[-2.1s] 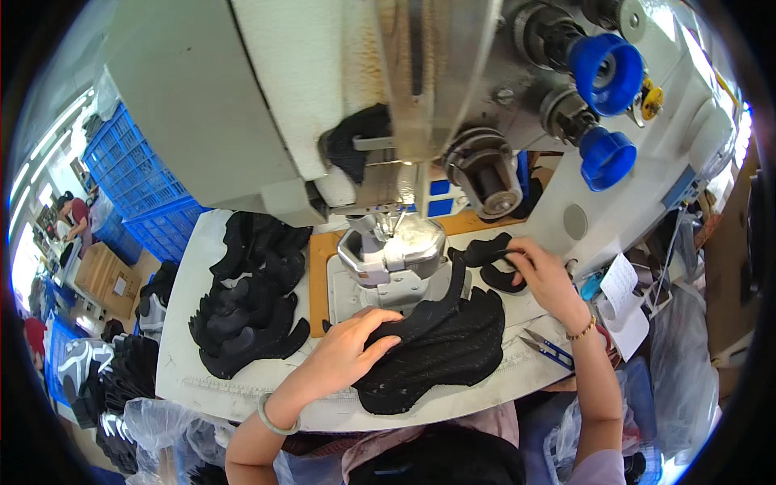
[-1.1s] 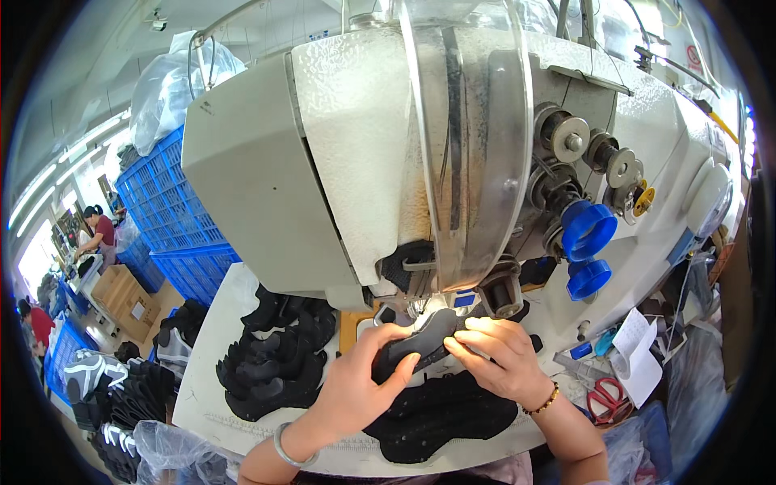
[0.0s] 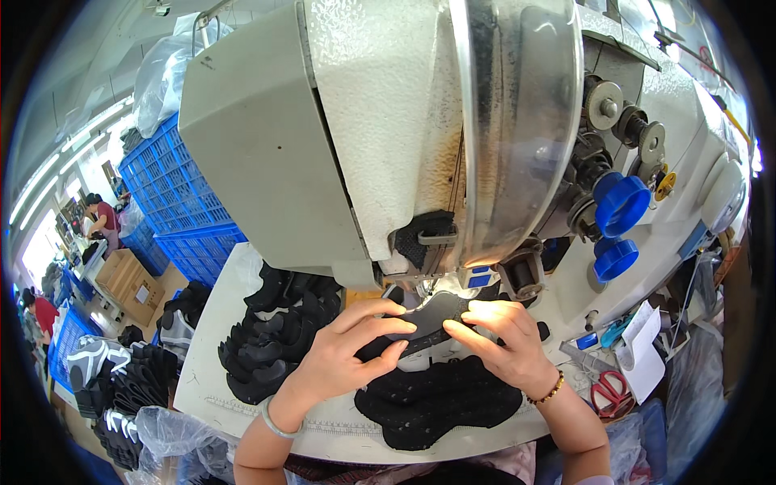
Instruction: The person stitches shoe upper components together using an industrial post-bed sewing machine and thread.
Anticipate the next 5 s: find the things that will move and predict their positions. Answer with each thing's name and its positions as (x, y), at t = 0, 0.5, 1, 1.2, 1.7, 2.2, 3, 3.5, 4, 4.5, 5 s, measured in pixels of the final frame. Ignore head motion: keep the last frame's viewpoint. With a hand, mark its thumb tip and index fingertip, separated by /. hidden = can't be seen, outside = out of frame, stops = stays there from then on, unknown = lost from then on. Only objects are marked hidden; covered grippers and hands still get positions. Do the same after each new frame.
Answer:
long curved black shoe panel: (427, 338) (430, 333) (432, 332) (433, 338) (415, 332) (417, 329) (420, 331) (418, 331) (419, 332) (421, 329) (417, 323)
small curved black overlay piece: (434, 315) (435, 312) (436, 313) (436, 313) (411, 317) (415, 315) (418, 318) (417, 318) (418, 319) (421, 318) (405, 313)
left hand: (400, 346)/(409, 328) (409, 343)/(409, 331) (411, 339)/(412, 328) (416, 338)/(419, 317) (410, 338)/(400, 311) (409, 336)/(404, 307) (407, 339)/(405, 311) (407, 341)/(406, 315) (407, 340)/(406, 313) (407, 338)/(406, 311) (380, 337)/(406, 304)
right hand: (463, 341)/(451, 325) (464, 339)/(449, 325) (461, 336)/(449, 326) (464, 338)/(448, 322) (460, 339)/(431, 320) (457, 337)/(433, 317) (458, 340)/(430, 320) (455, 339)/(430, 321) (457, 339)/(430, 319) (457, 339)/(437, 316) (400, 353)/(397, 361)

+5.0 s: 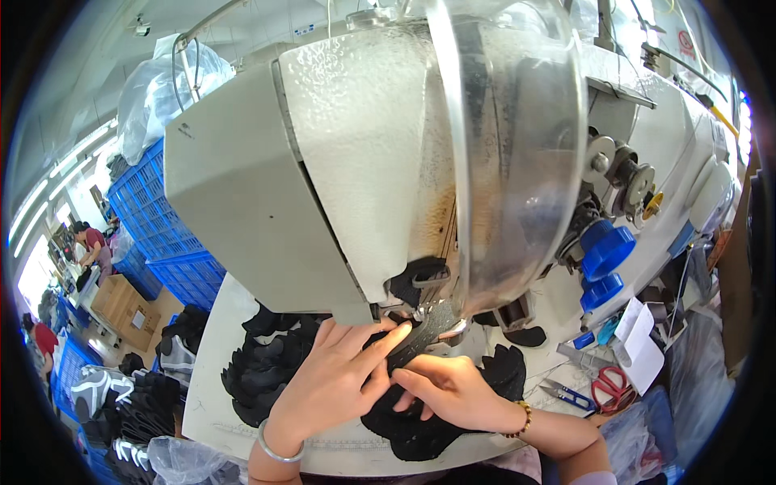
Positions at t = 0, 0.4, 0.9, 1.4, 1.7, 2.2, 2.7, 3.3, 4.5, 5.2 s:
long curved black shoe panel: (415, 343) (412, 345) (420, 341) (419, 339) (420, 347) (420, 348) (428, 345) (424, 348) (426, 337) (428, 332)
small curved black overlay piece: (403, 335) (400, 338) (406, 337) (406, 329) (408, 337) (413, 339) (421, 337) (415, 342) (417, 331) (422, 326)
left hand: (380, 360)/(402, 327) (377, 363)/(396, 342) (371, 372)/(395, 344) (384, 366)/(401, 347) (395, 369)/(409, 346) (387, 369)/(408, 345) (399, 369)/(415, 345) (390, 359)/(395, 329) (396, 357)/(410, 344) (398, 352)/(411, 336)
right hand: (401, 373)/(399, 380) (395, 368)/(392, 388) (392, 374)/(392, 393) (401, 372)/(390, 380) (412, 373)/(398, 378) (432, 388)/(420, 381) (442, 389)/(431, 377) (442, 377)/(438, 368) (440, 377)/(431, 371) (447, 376)/(430, 363)

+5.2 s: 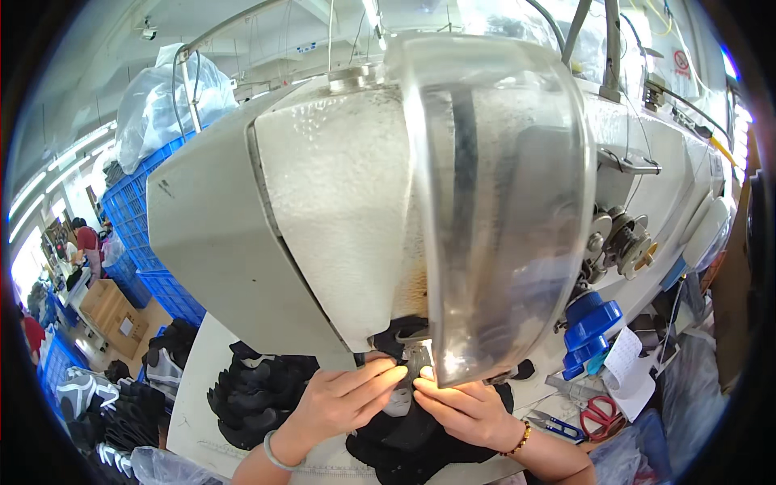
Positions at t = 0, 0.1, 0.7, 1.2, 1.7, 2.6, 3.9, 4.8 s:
long curved black shoe panel: (417, 366) (416, 365) (425, 370) (419, 361) (422, 370) hidden (418, 345) (411, 338)
left hand: (386, 385)/(400, 371) (391, 379)/(403, 366) (401, 379)/(408, 366) (387, 382)/(388, 367) (397, 377)/(408, 361) (400, 388)/(399, 367) (371, 362)/(378, 353) (368, 363)/(367, 350)
right hand: (435, 409)/(418, 397) (438, 405)/(420, 394) (442, 405)/(420, 390) (453, 410)/(424, 391) (460, 397)/(442, 388) (471, 377)/(445, 364) (690, 303)/(703, 282) (686, 278)/(703, 241)

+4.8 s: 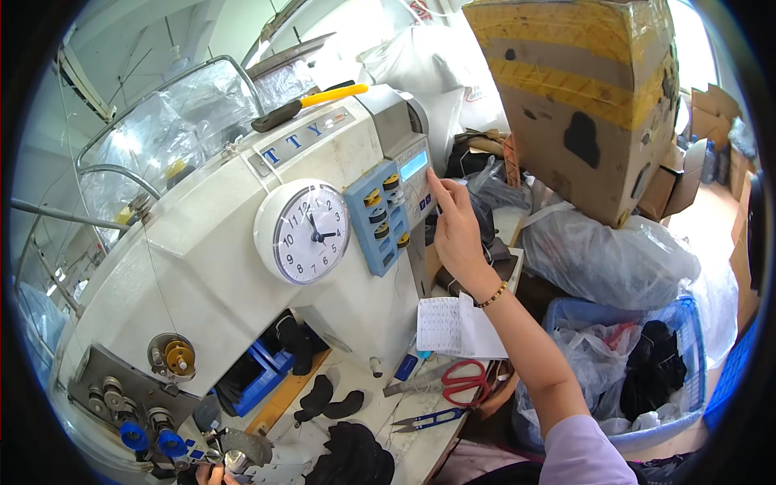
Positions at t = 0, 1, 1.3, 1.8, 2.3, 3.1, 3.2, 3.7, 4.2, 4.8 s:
left hand: (227, 474)/(220, 467) (223, 476)/(217, 468) (224, 476)/(218, 468) (226, 476)/(218, 467) (227, 477)/(218, 467) (219, 465)/(229, 463) (227, 456)/(239, 456) (229, 453)/(237, 448) stops
right hand: (445, 215)/(432, 172) (451, 230)/(436, 191) (449, 229)/(435, 188) (448, 226)/(435, 184) (447, 227)/(433, 181) (313, 456)/(274, 453) (298, 451)/(258, 446) (304, 445)/(263, 448) (295, 444)/(260, 446) (293, 438)/(256, 443)

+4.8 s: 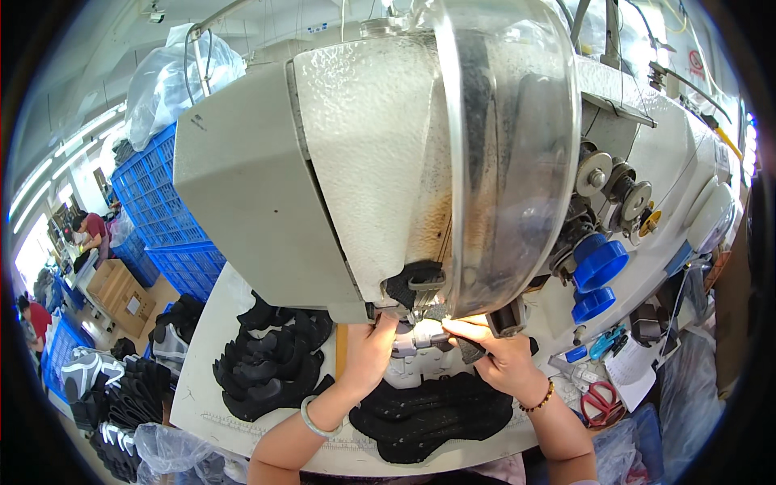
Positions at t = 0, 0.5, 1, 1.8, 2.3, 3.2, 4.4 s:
long curved black shoe panel: (430, 312) (430, 313) (429, 313) (430, 314) (428, 313) (431, 313) (466, 328)
long curved black shoe panel: (426, 392) (426, 392) (426, 392) (426, 392) (426, 392) (426, 392) (451, 387)
small curved black overlay piece: (531, 346) (531, 346) (531, 346) (531, 346) (531, 346) (531, 346) (510, 344)
left hand: (387, 313)/(398, 304) (388, 312)/(396, 317) (389, 312)/(400, 304) (395, 308)/(402, 298) (389, 316)/(396, 304) (395, 308)/(399, 309) (426, 404)/(417, 383)
right hand: (476, 341)/(449, 323) (481, 345)/(448, 323) (475, 347)/(448, 325) (474, 348)/(449, 328) (471, 348)/(447, 329) (478, 348)/(448, 329) (521, 356)/(522, 343)

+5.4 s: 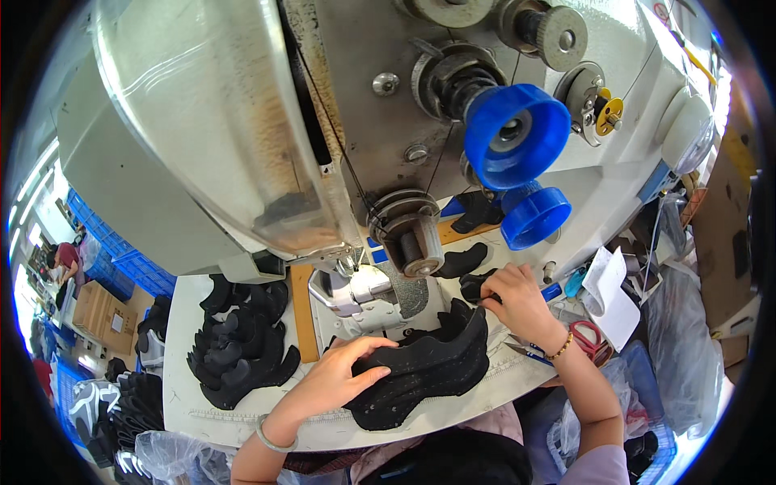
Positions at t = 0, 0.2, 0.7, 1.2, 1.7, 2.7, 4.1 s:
long curved black shoe panel: (430, 352) (428, 354) (387, 373) (354, 338) (359, 323) (345, 326) (364, 318)
small curved black overlay piece: (480, 286) (479, 285) (391, 353) (364, 313) (369, 303) (360, 302) (371, 297)
left hand: (392, 376)/(391, 344) (390, 373)/(388, 348) (391, 377)/(388, 340) (330, 331)/(327, 307) (342, 336)/(340, 319) (330, 333)/(328, 310) (347, 329)/(353, 305)
right hand: (485, 303)/(489, 294) (487, 303)/(493, 295) (419, 367)/(400, 347) (409, 327)/(383, 314) (406, 318)/(382, 308) (409, 314)/(381, 305) (405, 312)/(377, 310)

